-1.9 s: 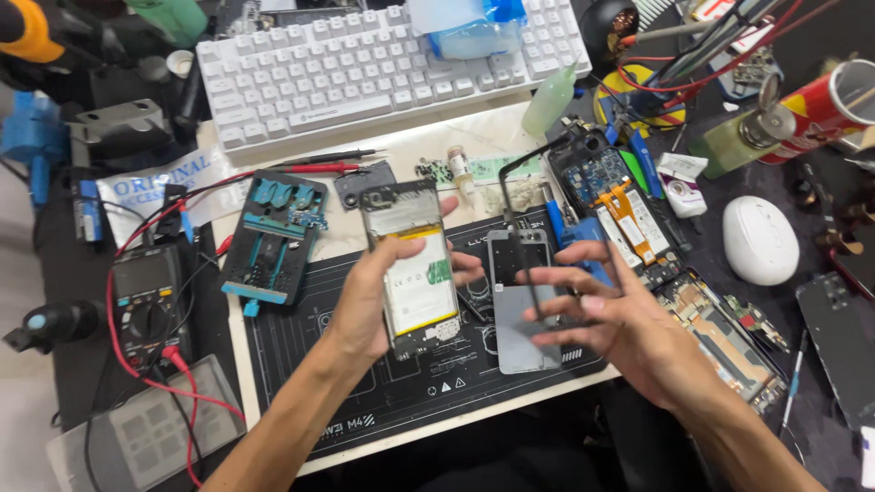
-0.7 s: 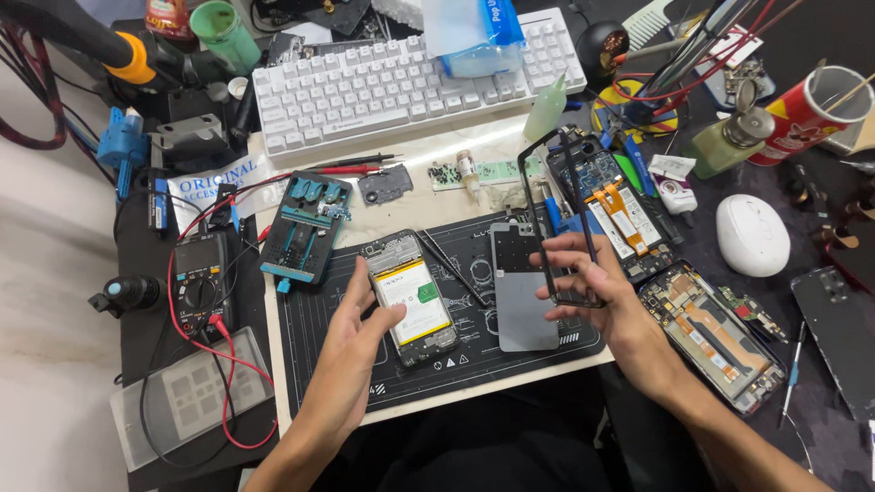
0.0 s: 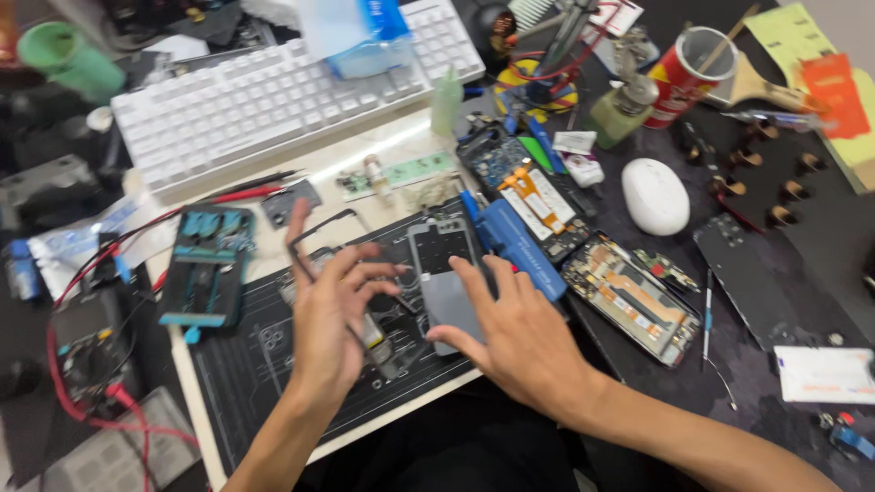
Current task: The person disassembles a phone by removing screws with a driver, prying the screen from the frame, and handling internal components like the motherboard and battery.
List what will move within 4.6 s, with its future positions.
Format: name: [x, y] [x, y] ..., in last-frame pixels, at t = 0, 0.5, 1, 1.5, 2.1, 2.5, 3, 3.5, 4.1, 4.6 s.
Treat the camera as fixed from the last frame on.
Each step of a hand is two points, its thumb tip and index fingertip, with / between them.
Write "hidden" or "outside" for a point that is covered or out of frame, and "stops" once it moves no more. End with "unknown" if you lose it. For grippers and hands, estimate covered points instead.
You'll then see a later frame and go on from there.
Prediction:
hollow black phone frame: [344, 294] [347, 291] [515, 336] hidden hidden hidden hidden hidden hidden hidden
gray phone back cover: [447, 284] [435, 280] [479, 340] [664, 368] [770, 305] [777, 312] stops
opened phone with copper flex cable: [630, 297] [630, 297] [630, 297] [630, 297] [630, 297] [641, 287] [670, 274] [626, 425] [615, 343] [622, 317]
left hand: [351, 252]/[305, 203] [357, 263]/[347, 227] [506, 299]/[517, 268] [664, 393]/[659, 335] [644, 382]/[653, 356] [638, 385]/[648, 365] [611, 373]/[623, 349] [573, 318]/[622, 377] [574, 326]/[581, 336] [557, 319]/[579, 306]
right hand: [432, 337]/[460, 256] [471, 311]/[466, 228] [556, 364]/[553, 286] [678, 424]/[721, 303] [747, 329]/[813, 264] [655, 358]/[709, 282] [705, 348]/[710, 295] [700, 478]/[641, 366] [648, 414]/[645, 317] [654, 384]/[678, 302]

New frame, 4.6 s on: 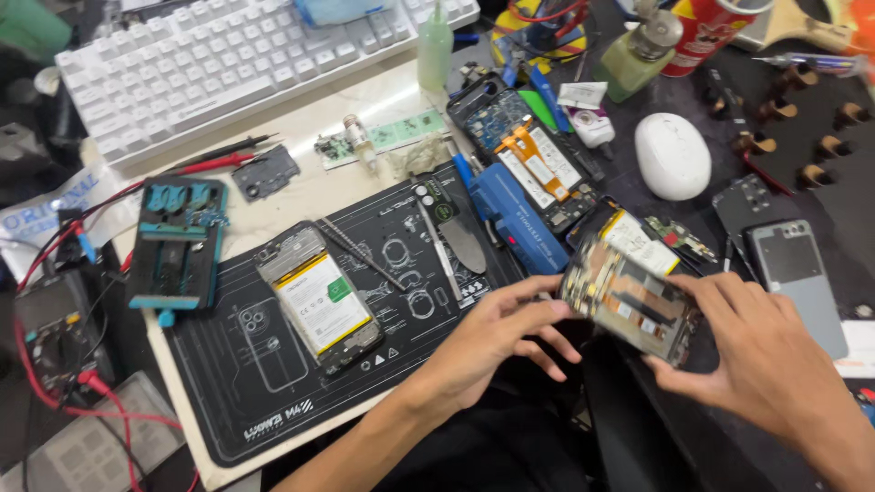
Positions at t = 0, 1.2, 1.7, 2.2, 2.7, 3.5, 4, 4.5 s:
opened phone with copper flex cable: [630, 301] [676, 254] [526, 280] stops
opened phone with blue board and orange flex cable: [529, 157] [529, 157] [529, 157] [529, 157] [507, 164] [509, 165] [526, 153] [390, 286]
left hand: [560, 303]/[583, 287] [549, 332]/[583, 301] unknown
right hand: [659, 364]/[685, 280] [675, 316]/[734, 230] [534, 269]/[550, 201] [515, 199]/[538, 153] [503, 201]/[542, 136] [500, 196]/[546, 136] [543, 148]/[543, 127] [390, 258]/[370, 248]

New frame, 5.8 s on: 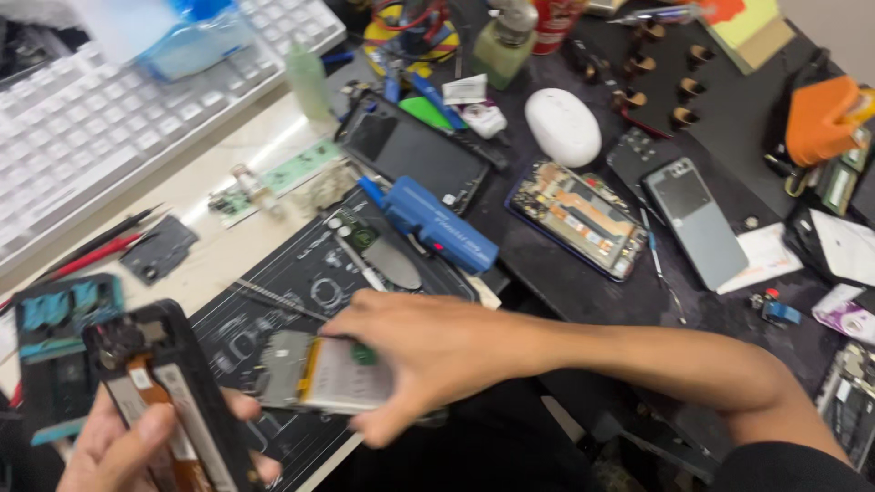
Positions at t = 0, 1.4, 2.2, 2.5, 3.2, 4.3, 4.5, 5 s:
opened phone with blue board and orange flex cable: [171, 410] [137, 398] [211, 460] [225, 434] [373, 160] [365, 173] stops
teal and black circuit board holder: [66, 348] [66, 348] [66, 348] [66, 348] [69, 377] [191, 380] [224, 378] [238, 374]
small yellow flux bottle: [253, 187] [253, 187] [253, 187] [253, 187] [253, 187] [249, 211] [252, 223] [325, 310]
left hand: [170, 400]/[192, 341] [89, 351]/[114, 331] [235, 412]/[225, 336] [206, 432]/[233, 356] outside [139, 476]/[49, 457] [164, 471]/[68, 436] [204, 438]/[105, 423]
right hand: [374, 438]/[331, 336] [295, 287]/[305, 265] [238, 474]/[63, 421] [268, 436]/[129, 408] [366, 199]/[392, 128] [166, 262]/[159, 209] [144, 297]/[119, 257] [255, 358]/[232, 331]

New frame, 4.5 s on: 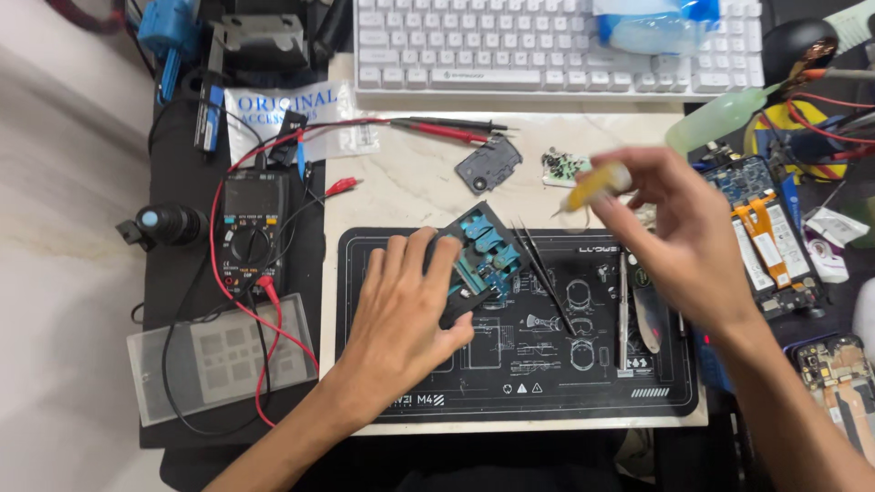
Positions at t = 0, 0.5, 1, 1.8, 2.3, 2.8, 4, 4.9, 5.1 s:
small yellow flux bottle: [597, 184] [566, 282] [551, 283] stops
left hand: [465, 318]/[453, 246] [486, 316]/[459, 253] stops
right hand: [596, 205]/[597, 161] [565, 297]/[568, 264] [551, 295]/[552, 267] [550, 295]/[552, 270] [551, 297]/[552, 271] [552, 297]/[553, 272] [561, 298]/[563, 274] stops

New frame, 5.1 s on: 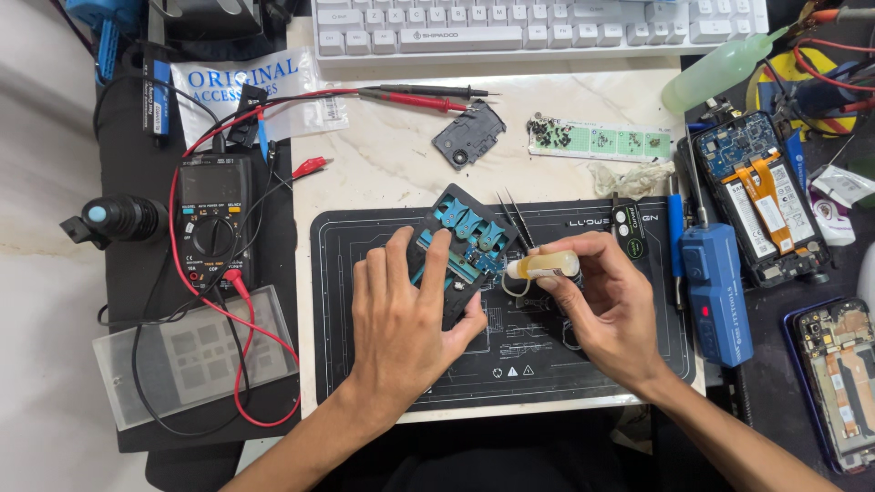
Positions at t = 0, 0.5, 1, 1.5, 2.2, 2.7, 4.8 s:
teal and black circuit board holder: [451, 251] [453, 257] [466, 253] [437, 277] [432, 310] [422, 295] [426, 303]
small yellow flux bottle: [544, 267] [635, 194] [612, 178] stops
metal tweezers: [517, 227] [517, 227] [517, 227] [568, 224] [498, 302] [487, 306] [497, 277]
left hand: [474, 298]/[441, 235] [471, 316]/[426, 210] [493, 295]/[471, 182] [505, 247]/[477, 174] [424, 246]/[408, 229] [426, 324]/[433, 286] outside
right hand: [546, 281]/[550, 253] [628, 222]/[643, 182] [529, 276]/[545, 240] [569, 257]/[573, 214] [522, 314]/[516, 317] [514, 321]/[509, 330] [514, 303]/[508, 294]

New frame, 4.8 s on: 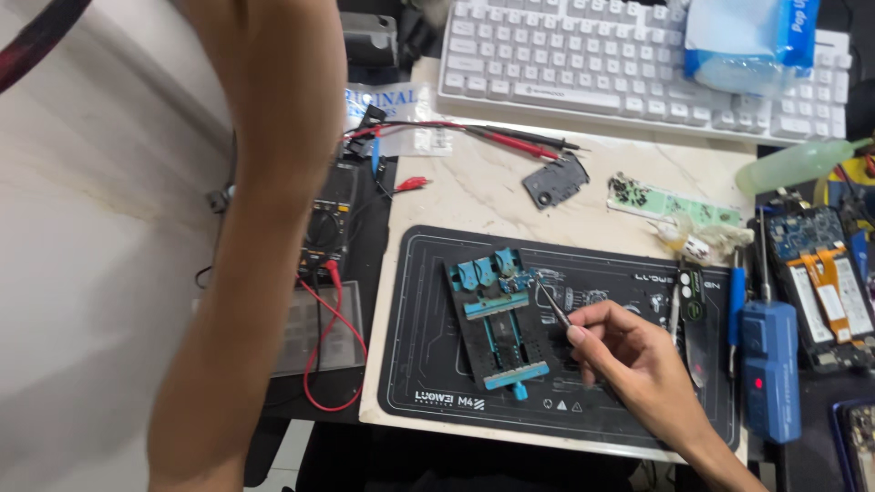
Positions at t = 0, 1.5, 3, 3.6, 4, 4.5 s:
metal tweezers: [561, 314] [568, 358] [574, 328] stops
black and orange hot air gun: hidden [529, 150] [479, 122] [482, 121] [492, 120] [494, 121]
left hand: outside [520, 184]/[563, 150] [515, 168]/[526, 129] [518, 171]/[529, 133] [528, 178]/[541, 142] [534, 183]/[544, 145]
right hand: [577, 340]/[569, 332] [579, 363]/[568, 369] [576, 334]/[570, 333] stops

